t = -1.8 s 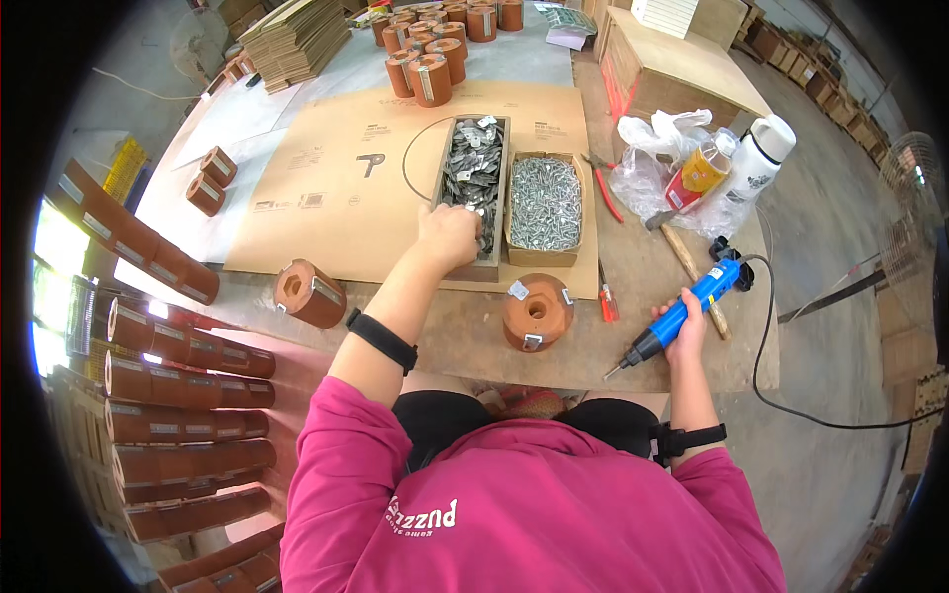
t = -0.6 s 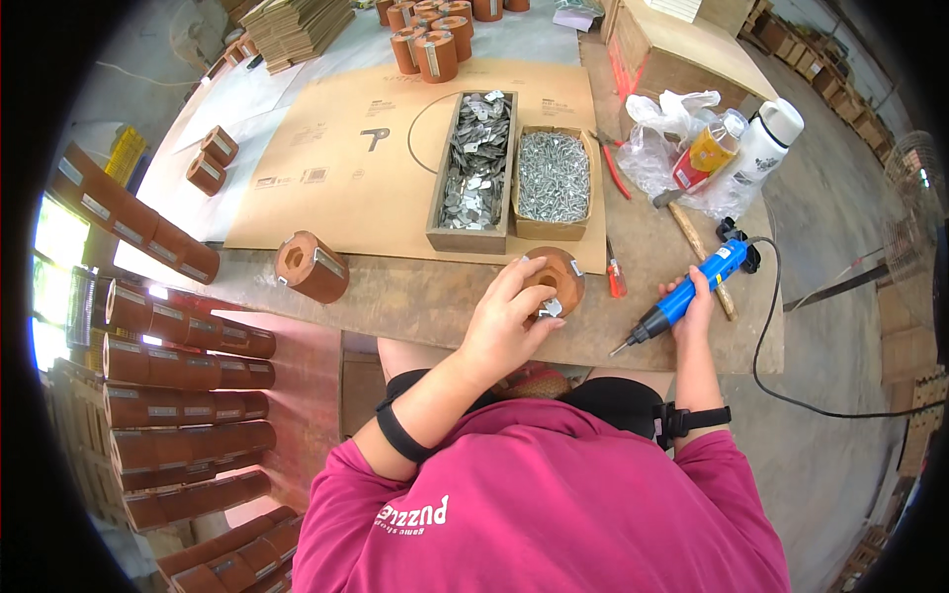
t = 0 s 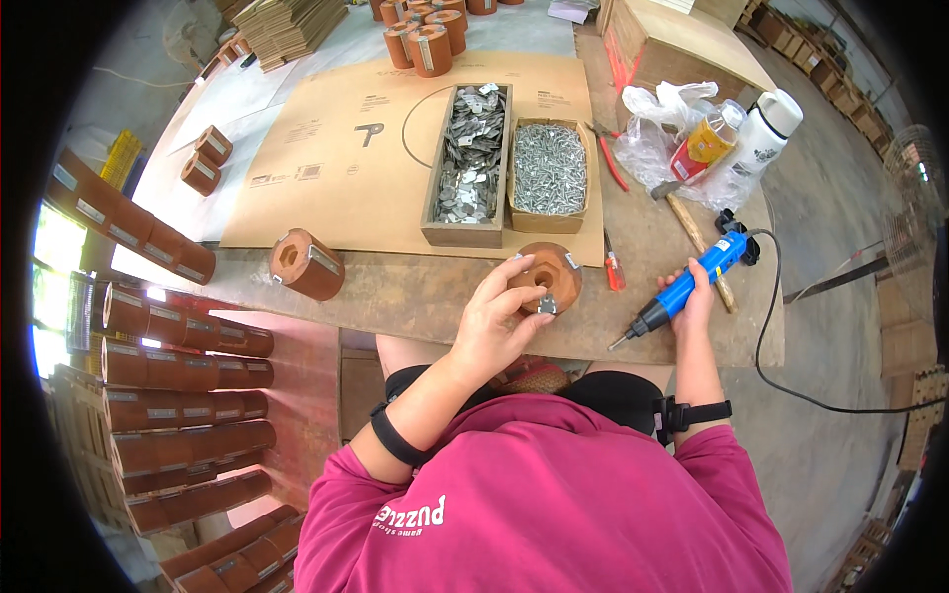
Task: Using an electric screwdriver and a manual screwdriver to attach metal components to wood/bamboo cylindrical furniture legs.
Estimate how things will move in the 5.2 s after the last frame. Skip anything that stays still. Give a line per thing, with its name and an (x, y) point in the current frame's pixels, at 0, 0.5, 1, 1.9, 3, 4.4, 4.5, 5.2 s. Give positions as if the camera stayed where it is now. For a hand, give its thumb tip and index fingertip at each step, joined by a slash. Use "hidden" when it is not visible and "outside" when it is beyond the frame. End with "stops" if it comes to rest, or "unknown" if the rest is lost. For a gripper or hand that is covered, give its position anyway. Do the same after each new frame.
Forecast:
blue electric screwdriver: (688, 286) (688, 287) (684, 287) (710, 258) (765, 255) (661, 143) (653, 143) (653, 149)
small silver screw: hidden hidden hidden (542, 177) (549, 304) hidden hidden hidden
left hand: (543, 320)/(543, 290) (542, 318)/(544, 287) (533, 202)/(537, 185) (533, 193)/(535, 184) (547, 313)/(547, 302) (574, 319)/(551, 278) (571, 316)/(549, 278) (568, 313)/(546, 282)
right hand: (693, 260)/(687, 266) (692, 260)/(686, 267) (690, 260)/(682, 268) (721, 229)/(710, 230) (749, 255)/(759, 173) (565, 205)/(585, 164) (563, 204)/(583, 157) (565, 208)/(580, 167)

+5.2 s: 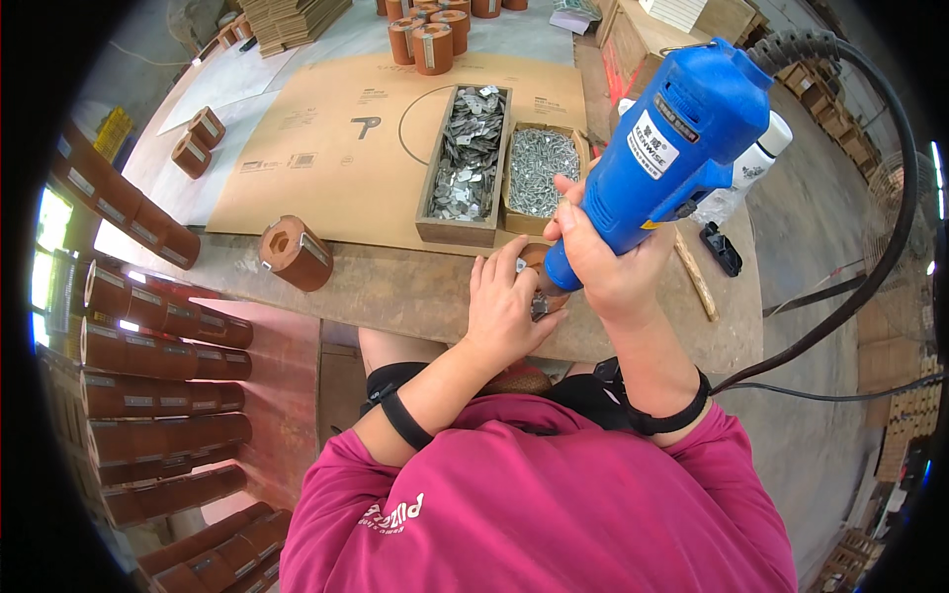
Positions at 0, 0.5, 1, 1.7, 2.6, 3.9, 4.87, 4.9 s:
blue electric screwdriver: (655, 159) (714, 243) (670, 289) (667, 295) (665, 297) (662, 295) stops
brown cylindrical wooden leg: (540, 279) (503, 277) (541, 277) (529, 281) stops
small metal plate: (538, 307) (528, 286) (518, 264) (509, 257) stops
left hand: (556, 314)/(537, 283) (494, 313)/(500, 278) (544, 317)/(531, 287) (463, 206)/(456, 191) (529, 300)/(538, 282) (532, 203)/(530, 191) (531, 191)/(539, 188) (530, 190)/(538, 187)
right hand: (569, 208)/(586, 171) (720, 222)/(714, 207) (672, 267)/(669, 271) stops

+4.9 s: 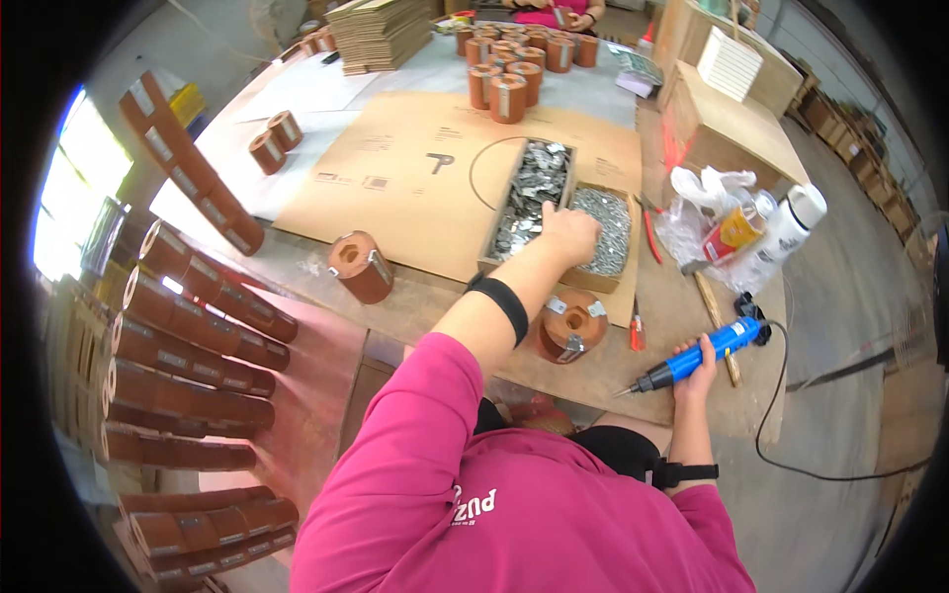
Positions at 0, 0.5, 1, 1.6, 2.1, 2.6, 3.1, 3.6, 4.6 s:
blue electric screwdriver: (698, 354) (735, 333) (770, 345) (770, 345) (750, 295) (708, 280) (702, 270) (655, 226) (697, 241)
left hand: (583, 248)/(590, 245) (610, 309)/(611, 299) (584, 379)/(582, 367) (580, 377)/(580, 367) (570, 358)/(582, 340) (562, 355)/(581, 335) (577, 369)/(582, 338) (579, 364)/(581, 326) (575, 362)/(575, 332)
right hand: (705, 336)/(699, 340) (756, 308)/(749, 295) (785, 337)/(784, 265) (771, 349)/(780, 268) (673, 299)/(714, 229) (623, 294)/(668, 230) (616, 293)/(651, 240) (584, 277)/(607, 228) (630, 269)/(654, 226)

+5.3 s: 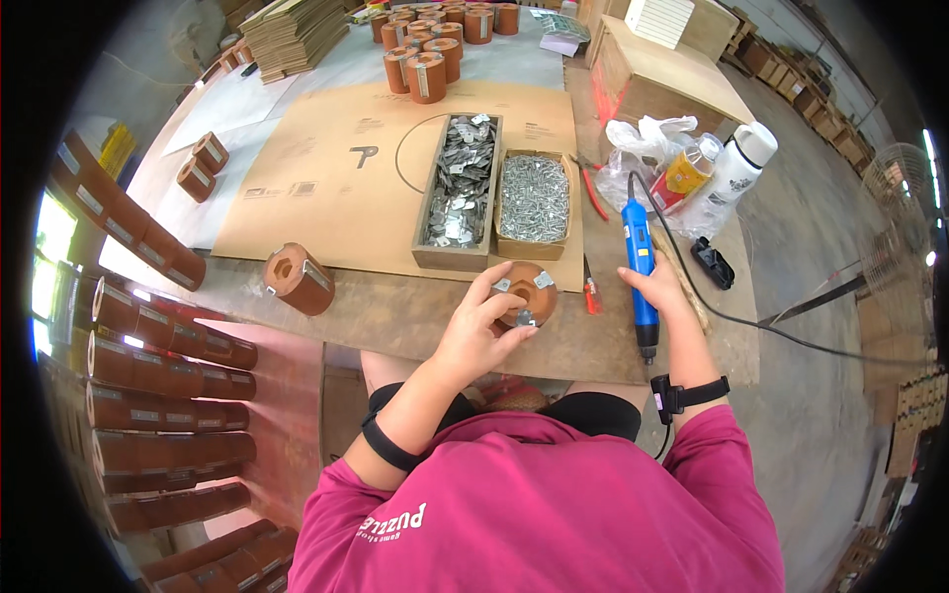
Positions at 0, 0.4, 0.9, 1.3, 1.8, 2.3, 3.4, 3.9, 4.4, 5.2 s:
blue electric screwdriver: (641, 277) (630, 274) (620, 250) stops
red-handled manual screwdriver: (590, 291) (590, 291) (586, 293) (622, 285) (480, 326) (438, 319) (388, 305) (442, 323) (492, 322) (434, 327)
brown cylindrical wooden leg: (523, 296) (522, 296) (499, 307) (510, 316) (513, 319) (513, 320) (506, 320) (513, 314) stops
small metal plate: (503, 285) (503, 283) hidden hidden hidden hidden hidden hidden (487, 303) (492, 307)
small metal plate: (525, 317) (521, 317) (514, 324) (513, 337) (515, 340) (516, 341) (517, 344) (519, 338) stops
left hand: (530, 335)/(522, 302) (536, 334)/(524, 298) (493, 339)/(491, 303) (521, 344)/(510, 320) (516, 350)/(513, 327) (516, 352)/(516, 326) (521, 355)/(518, 326) (513, 346)/(514, 316) (522, 348)/(510, 317) (527, 347)/(519, 322)
right hand: (623, 268)/(642, 253) (620, 283)/(646, 254) (591, 308)/(599, 276) (642, 272)/(637, 266) (608, 265)/(589, 276) (579, 273)/(564, 285) (540, 281)/(538, 299) (569, 293)/(562, 308) (622, 263)/(597, 283) (554, 272)/(547, 284)

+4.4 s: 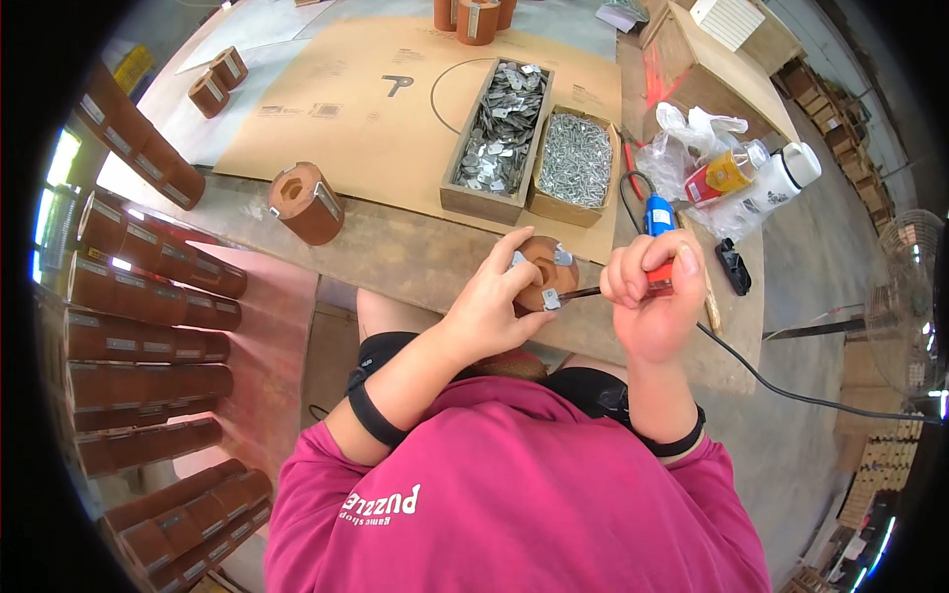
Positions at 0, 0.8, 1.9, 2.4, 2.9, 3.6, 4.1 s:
red-handled manual screwdriver: (630, 283) (583, 280) (593, 271) (626, 269) (672, 265) (602, 283) hidden
brown cylindrical wooden leg: (544, 274) (543, 277) (547, 283) (549, 283) (553, 273) (523, 150) (439, 32)
small metal plate: (519, 259) (525, 265) hidden hidden (520, 257) (477, 145) (416, 31)
small metal plate: (550, 298) (552, 302) (550, 306) (550, 309) (544, 298) (511, 193) (441, 39)
left hand: (545, 315)/(539, 279) (550, 314)/(548, 286) (551, 319)/(554, 295) (550, 318)/(559, 294) (544, 314)/(525, 239) (514, 207)/(479, 162) (449, 47)/(417, 42)
right hand: (686, 248)/(656, 263) (618, 240)/(603, 251) (605, 258)/(599, 274) (621, 292)/(620, 288) (681, 256)/(677, 262) (591, 287)/(601, 277) (593, 300)/(601, 292)

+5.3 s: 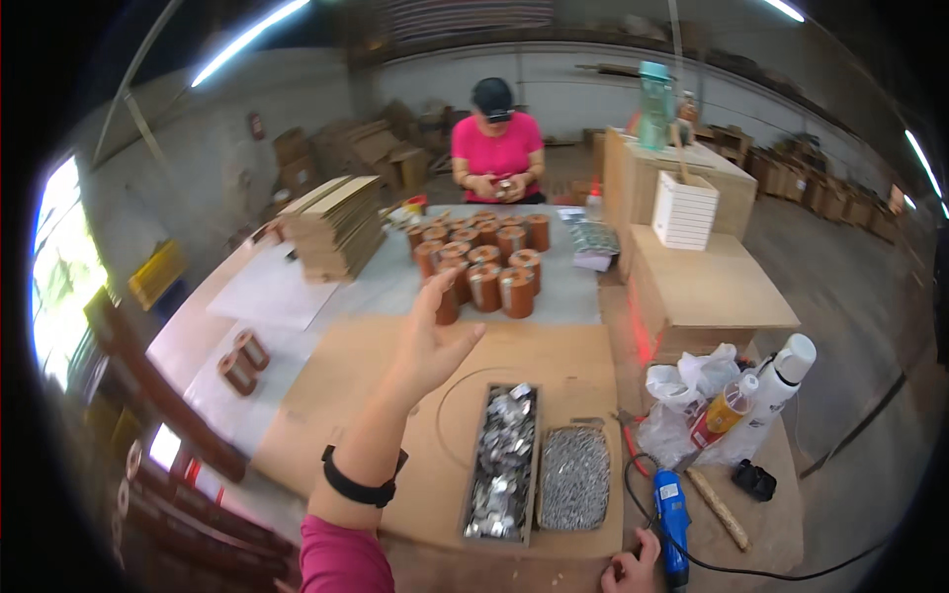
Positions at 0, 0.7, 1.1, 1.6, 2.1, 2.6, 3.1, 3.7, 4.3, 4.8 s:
brown cylindrical wooden leg: hidden (342, 520) (398, 555) (558, 586) stops
left hand: (476, 326)/(444, 272) (381, 537)/(344, 514) (411, 561)/(386, 551) outside outside/(532, 558) outside/(526, 539) (544, 541)/(564, 532) (494, 526)/(512, 514) (488, 504)/(489, 493) (487, 498)/(491, 495)
right hand: (615, 562)/(622, 557) (628, 517)/(623, 512) (670, 538)/(671, 531) (660, 522)/(689, 490) (662, 515)/(692, 491) stops

